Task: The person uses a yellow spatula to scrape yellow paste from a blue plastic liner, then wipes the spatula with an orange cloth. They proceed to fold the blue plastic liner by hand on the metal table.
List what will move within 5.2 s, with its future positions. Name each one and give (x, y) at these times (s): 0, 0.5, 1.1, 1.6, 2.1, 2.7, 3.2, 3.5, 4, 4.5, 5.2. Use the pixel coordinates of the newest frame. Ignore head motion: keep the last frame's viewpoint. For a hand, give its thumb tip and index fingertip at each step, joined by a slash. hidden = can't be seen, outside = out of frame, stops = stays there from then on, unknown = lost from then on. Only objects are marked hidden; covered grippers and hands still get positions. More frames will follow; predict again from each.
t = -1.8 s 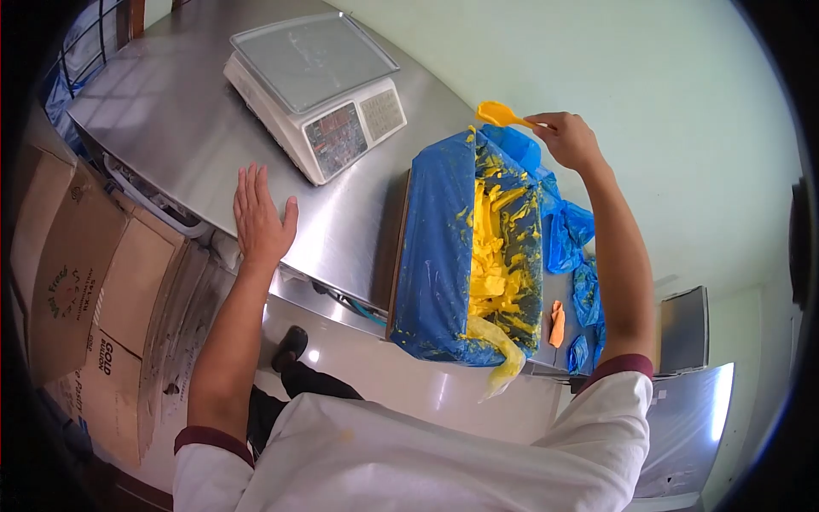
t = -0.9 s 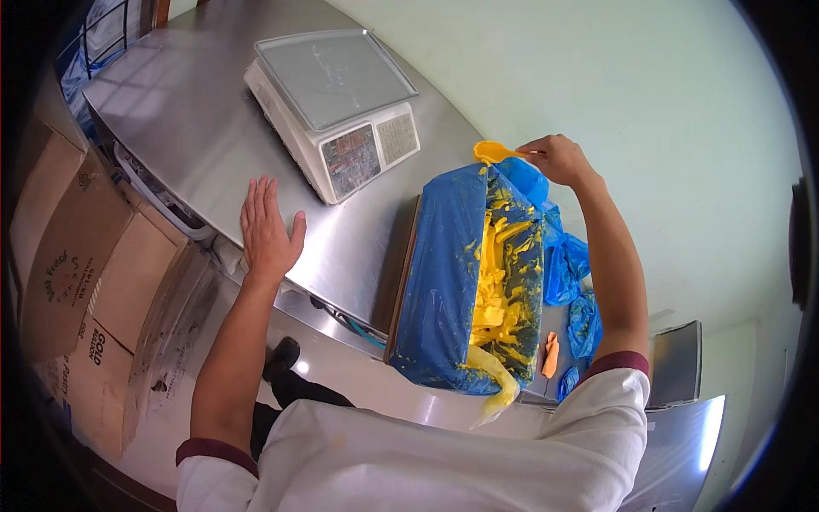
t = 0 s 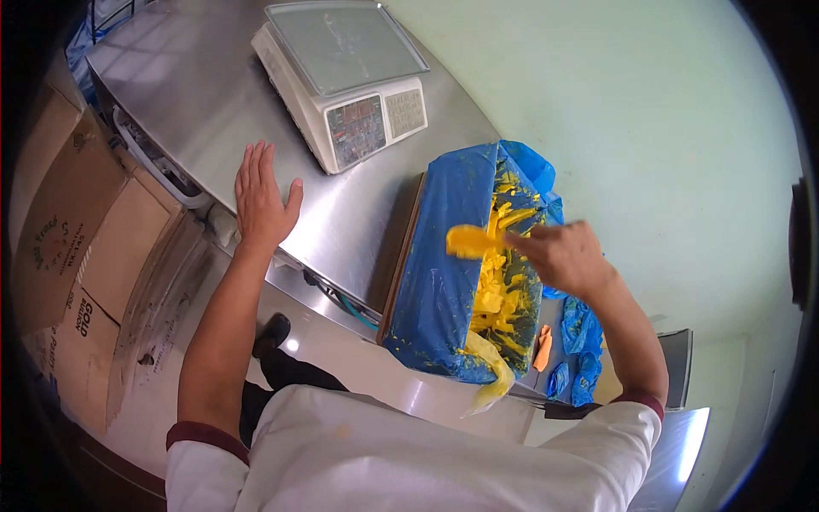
yellow spatula: (489, 242) (506, 212) (496, 142) (451, 287) (471, 245) (471, 149) (415, 265) (404, 340) (435, 331) (391, 275) (404, 277)
right hand: (536, 256)/(514, 242) (545, 224)/(529, 211) (524, 150)/(515, 144) (506, 293)/(482, 280) (517, 251)/(494, 239) (498, 149)/(491, 144) (457, 266)/(434, 254) (451, 330)/(424, 320) (477, 341)/(456, 327) (428, 272)/(412, 266) (437, 278)/(423, 267)

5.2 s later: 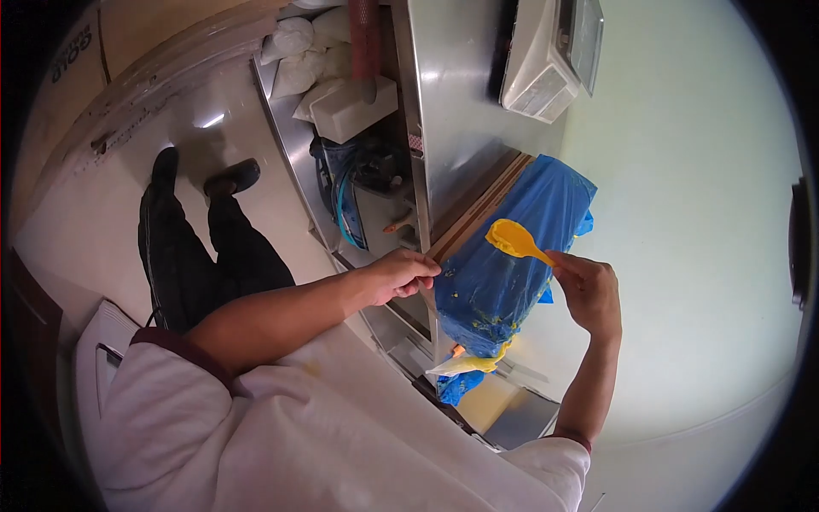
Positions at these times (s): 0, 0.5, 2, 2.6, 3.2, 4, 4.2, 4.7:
yellow spatula: (529, 247) (492, 264) (503, 318) (534, 301) (548, 312) (573, 348) (563, 324) (550, 296)
left hand: (439, 269)/(437, 275) (437, 269)/(436, 270) (433, 267)/(430, 266) (435, 266)/(431, 267) (438, 267)/(434, 268) (485, 149)/(497, 134) (484, 143)/(496, 127) (480, 138)/(491, 121)
right hand: (558, 268)/(553, 253) (524, 286)/(519, 270) (539, 330)/(532, 317) (560, 319)/(555, 308) (557, 342)/(560, 329) (564, 368)/(565, 358) (553, 341)/(554, 334) (540, 311)/(541, 302)

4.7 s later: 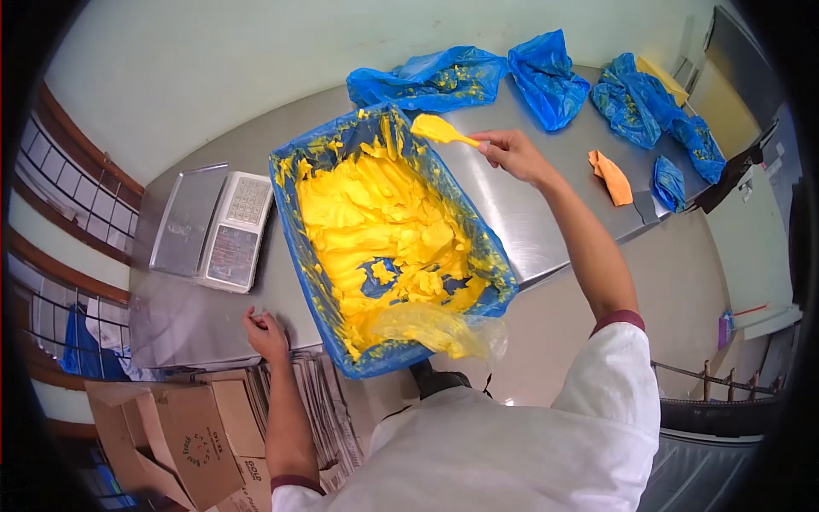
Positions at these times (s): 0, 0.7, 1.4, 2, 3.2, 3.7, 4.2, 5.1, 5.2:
yellow spatula: (450, 134) (540, 260) (514, 248) (521, 247) (492, 223) (434, 149) (430, 148) (485, 219) (502, 216)
left hand: (266, 315)/(253, 309) (378, 464)/(367, 468) (451, 433)/(438, 439) (478, 468)/(463, 467) (512, 419)/(504, 420) (515, 413)/(505, 416) (513, 408)/(503, 411) (512, 415)/(508, 413) (509, 418)/(506, 415)
right hand: (479, 148)/(469, 141) (570, 266)/(556, 255) (535, 272)/(519, 257) (538, 280)/(522, 260) (516, 240)/(502, 223) (449, 170)/(439, 157) (443, 163)/(434, 152) (513, 220)/(495, 206) (530, 221)/(515, 209)

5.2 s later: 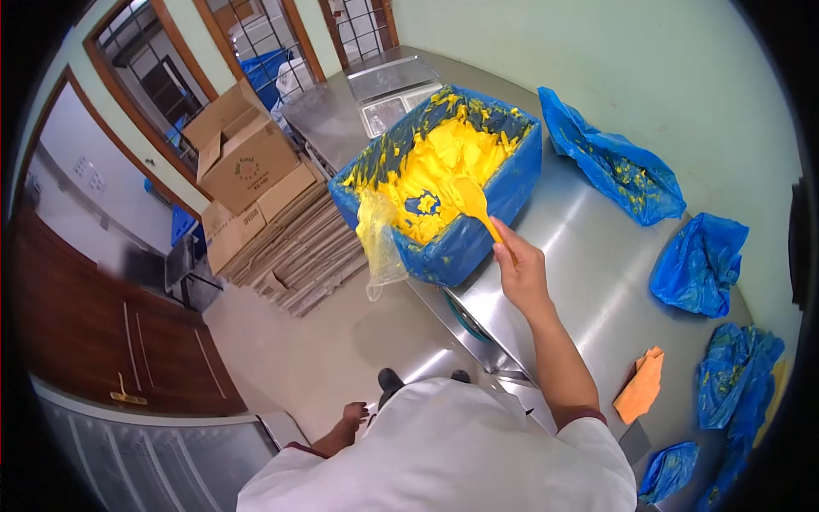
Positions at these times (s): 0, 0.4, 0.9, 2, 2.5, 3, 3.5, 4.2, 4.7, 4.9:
yellow spatula: (480, 211) (453, 262) (497, 254) (499, 241) (487, 256) (503, 266) (544, 324) (530, 340) (581, 214) (538, 186)
left hand: (364, 402)/(367, 400) (365, 389)/(368, 390) (351, 376)/(353, 376) (352, 373)/(355, 373) (356, 379)/(358, 380) (361, 365)/(359, 361) (357, 358)/(357, 353) (340, 364)/(344, 365) (341, 372)/(344, 372) (337, 376)/(341, 376)
right hand: (499, 246)/(494, 219) (484, 308)/(458, 272) (493, 293)/(495, 268) (499, 272)/(496, 252) (509, 291)/(498, 265) (529, 293)/(522, 283) (538, 359)/(536, 348) (497, 370)/(508, 362) (580, 278)/(586, 254) (547, 225)/(553, 204)

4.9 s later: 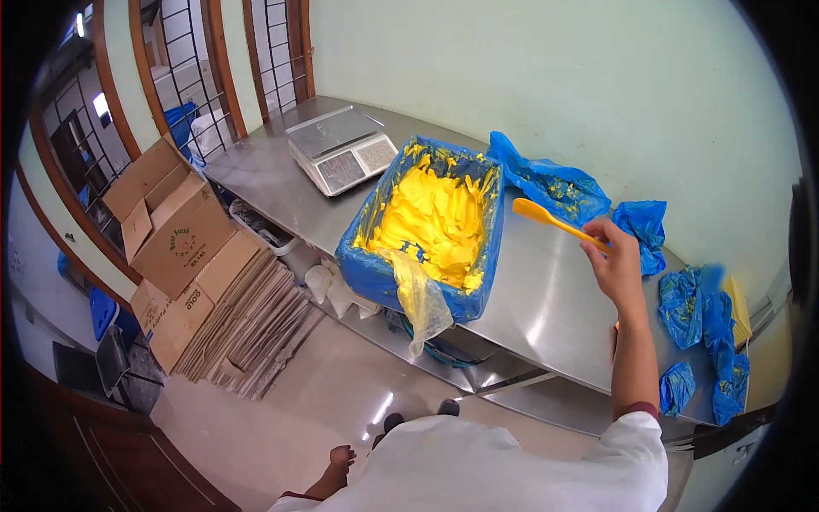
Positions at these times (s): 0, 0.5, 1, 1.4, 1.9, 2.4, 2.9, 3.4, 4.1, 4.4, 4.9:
yellow spatula: (553, 219) (451, 156) (426, 157) (424, 149) (421, 139) stops
blue-lined box of yellow paste: (427, 227) (427, 227) (427, 227) (427, 227) (427, 227) (427, 227) (427, 227) (427, 227) (424, 216) (418, 192) (415, 194)
orange cloth: (616, 335) (616, 335) (616, 335) (616, 335) (616, 335) (624, 335) (631, 345) (617, 334) (593, 301) stops
gray plastic scraper: (640, 384) (640, 384) (640, 384) (640, 384) (640, 384) (641, 383) (657, 373) stops
left hand: (348, 447)/(350, 446) (334, 443)/(336, 442) (331, 456)/(335, 457) (350, 427)/(351, 428) (509, 399)/(511, 391) (622, 360)/(633, 339) (635, 360)/(636, 355) (497, 358)/(477, 353) (451, 298)/(417, 289) (435, 269)/(400, 255) (431, 270)/(405, 259)
right hand: (586, 244)/(588, 230) (470, 140)/(466, 136) (429, 147)/(422, 125) (588, 370)/(602, 362) (618, 425)/(629, 421) (633, 397)/(644, 383) (650, 377)/(662, 361) (624, 351)/(633, 336) (598, 317)/(605, 302) (609, 302)/(619, 289) (452, 251)/(448, 227)

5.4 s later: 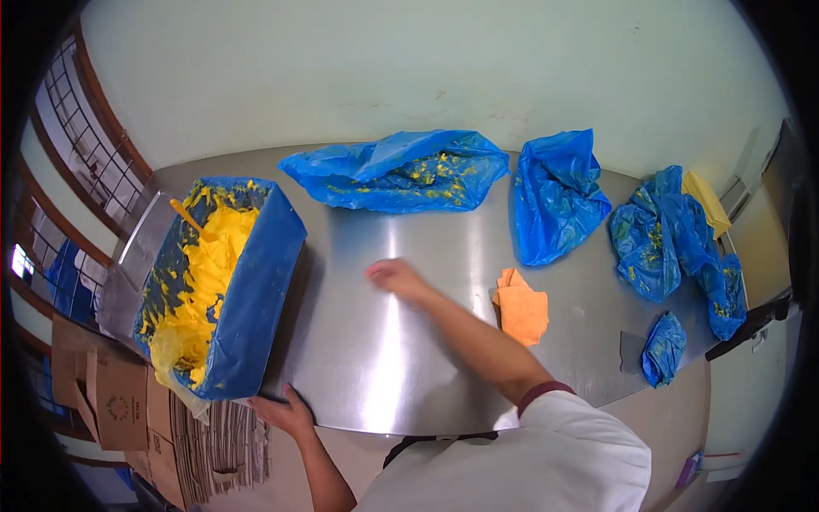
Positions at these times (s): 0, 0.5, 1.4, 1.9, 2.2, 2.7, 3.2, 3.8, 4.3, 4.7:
paste-smeared blue plastic liner: (401, 173) (401, 173) (439, 186) (480, 337) (477, 385) (484, 409) (471, 410) (470, 392) (465, 406) (467, 403)
left hand: (286, 390)/(253, 395) (363, 204)/(358, 187) (304, 101)/(296, 102) (313, 221)/(303, 219) (359, 295)/(342, 284) (245, 436)/(217, 419) (287, 435)/(274, 422) (296, 410)/(291, 402) (292, 417)/(286, 406) (277, 403)/(270, 398)
right hand: (374, 281)/(366, 275) (504, 181)/(502, 182) (564, 151)/(569, 167) (619, 359)/(615, 366) (597, 425)/(592, 431) (612, 428)/(616, 423) (598, 399)/(605, 390) (623, 367)/(623, 369) (621, 378)/(624, 372) (627, 364)/(629, 365)

